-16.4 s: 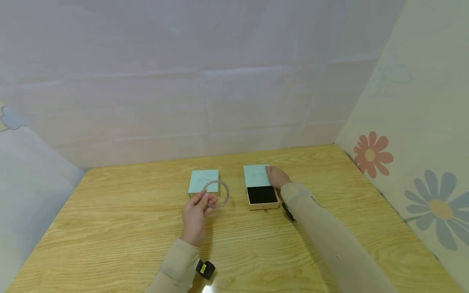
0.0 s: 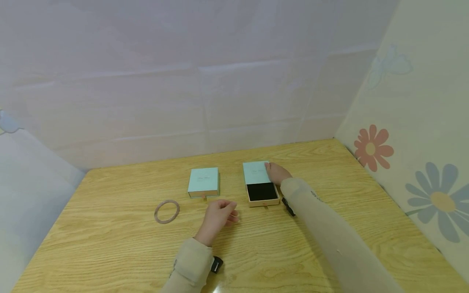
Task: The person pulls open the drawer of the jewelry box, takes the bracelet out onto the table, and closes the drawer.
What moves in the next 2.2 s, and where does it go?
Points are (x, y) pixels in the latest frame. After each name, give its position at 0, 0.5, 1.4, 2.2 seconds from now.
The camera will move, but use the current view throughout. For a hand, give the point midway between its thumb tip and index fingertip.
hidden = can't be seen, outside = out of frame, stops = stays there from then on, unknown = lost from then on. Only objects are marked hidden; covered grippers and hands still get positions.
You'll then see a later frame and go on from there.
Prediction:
left hand: (241, 205) (247, 207) (261, 209) (268, 209)

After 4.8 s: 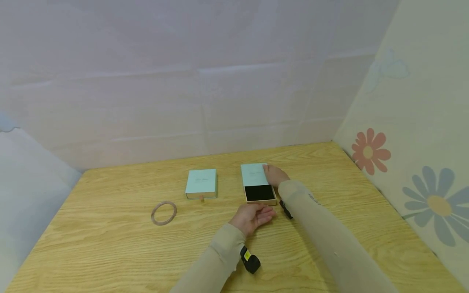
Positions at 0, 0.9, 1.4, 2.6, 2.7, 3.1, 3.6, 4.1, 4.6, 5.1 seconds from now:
black-lined jewelry box drawer: (259, 194) (259, 191) (259, 190) (258, 188) (259, 189) (258, 188) (258, 186) stops
left hand: (270, 206) (270, 204) (270, 203) (270, 200) (270, 200) (270, 199) (270, 198) (269, 197) stops

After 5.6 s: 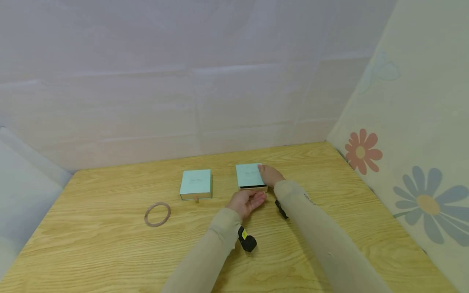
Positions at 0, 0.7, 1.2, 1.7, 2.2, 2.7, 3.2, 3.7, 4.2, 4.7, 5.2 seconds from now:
left hand: (263, 191) (263, 189) (261, 189) (258, 190) (249, 198) (234, 205) (214, 206) (202, 206) (198, 207) (192, 205) (190, 202)
right hand: (266, 166) (266, 167) (266, 167) (266, 167) (266, 166) (271, 168) (275, 159) (253, 159) (237, 165) (225, 172) (219, 175)

